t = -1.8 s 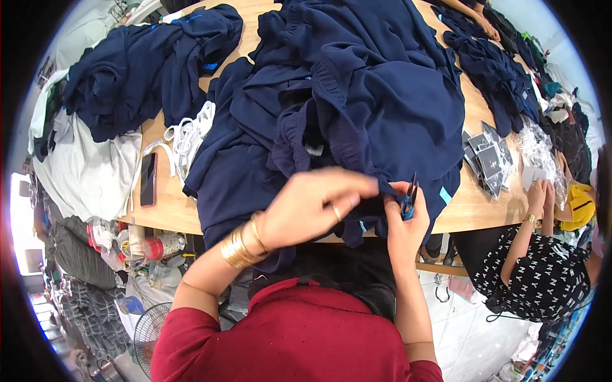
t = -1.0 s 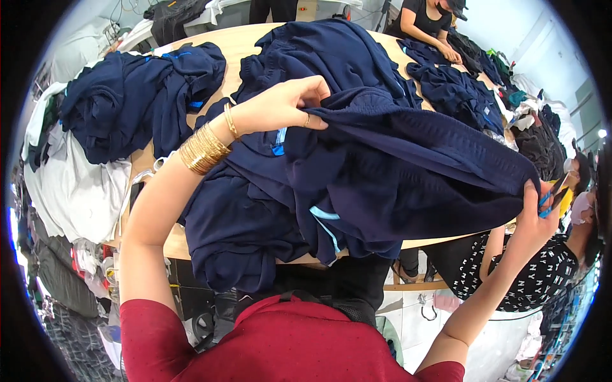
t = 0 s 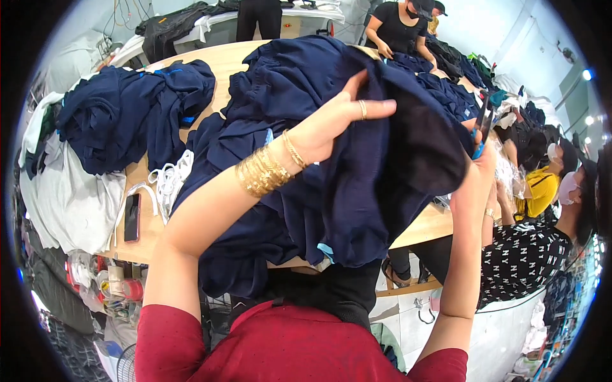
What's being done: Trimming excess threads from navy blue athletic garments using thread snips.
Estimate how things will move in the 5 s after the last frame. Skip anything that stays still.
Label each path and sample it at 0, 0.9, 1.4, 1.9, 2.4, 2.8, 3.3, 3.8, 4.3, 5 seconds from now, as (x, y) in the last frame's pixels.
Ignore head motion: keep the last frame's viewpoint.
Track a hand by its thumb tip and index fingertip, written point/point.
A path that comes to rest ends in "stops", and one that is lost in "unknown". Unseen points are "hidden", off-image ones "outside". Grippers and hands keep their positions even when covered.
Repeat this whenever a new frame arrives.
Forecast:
navy athletic shorts with light blue stripe: (387, 153) (388, 40) (289, 140) (296, 162) (288, 153) (287, 153) (288, 153) stops
blue-handled thread snips: (481, 129) hidden (387, 219) (385, 236) (371, 236) (346, 221) (340, 212) (359, 224) (345, 225) (344, 226)

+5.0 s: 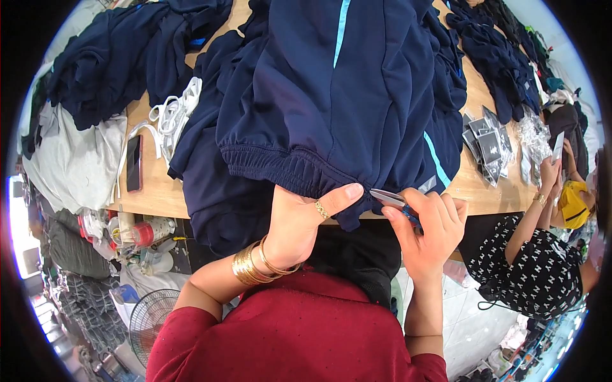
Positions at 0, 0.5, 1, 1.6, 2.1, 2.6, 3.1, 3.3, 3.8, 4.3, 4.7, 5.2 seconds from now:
navy athletic shorts with light blue stripe: (333, 95) (334, 97) (334, 97) (334, 98) (335, 97) (338, 97) (339, 87) (340, 86) (339, 85) (332, 94) (340, 94) (336, 99)
blue-handled thread snips: (398, 204) (397, 204) (398, 206) (396, 204) (395, 203) (407, 212) (437, 206) (443, 206) (401, 51) (475, 169) (385, 202) (470, 207)
left hand: (357, 185)/(344, 155) (356, 188)/(347, 159) (348, 181)/(344, 157) (351, 182)/(345, 155) (351, 180)/(349, 159) (347, 180)/(345, 153) (324, 190)/(317, 155) (316, 189)/(310, 153) (301, 191)/(291, 155) (291, 181)/(286, 149) (266, 158)/(279, 135) (166, 118)/(191, 102)

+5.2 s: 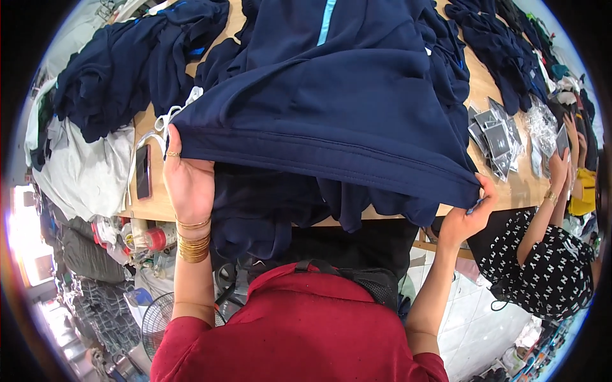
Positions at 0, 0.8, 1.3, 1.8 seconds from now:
navy athletic shorts with light blue stripe: (325, 100) (312, 83) (316, 82) (332, 103)
blue-handled thread snips: (475, 203) (432, 187) (501, 178) (506, 209)
left hand: (166, 130)/(188, 113) (246, 145)/(273, 127) (190, 127)/(223, 100) (194, 134)/(223, 111)
right hand: (466, 193)/(479, 173) (386, 196)/(412, 151) (475, 164)/(482, 147) (490, 197)/(494, 187)

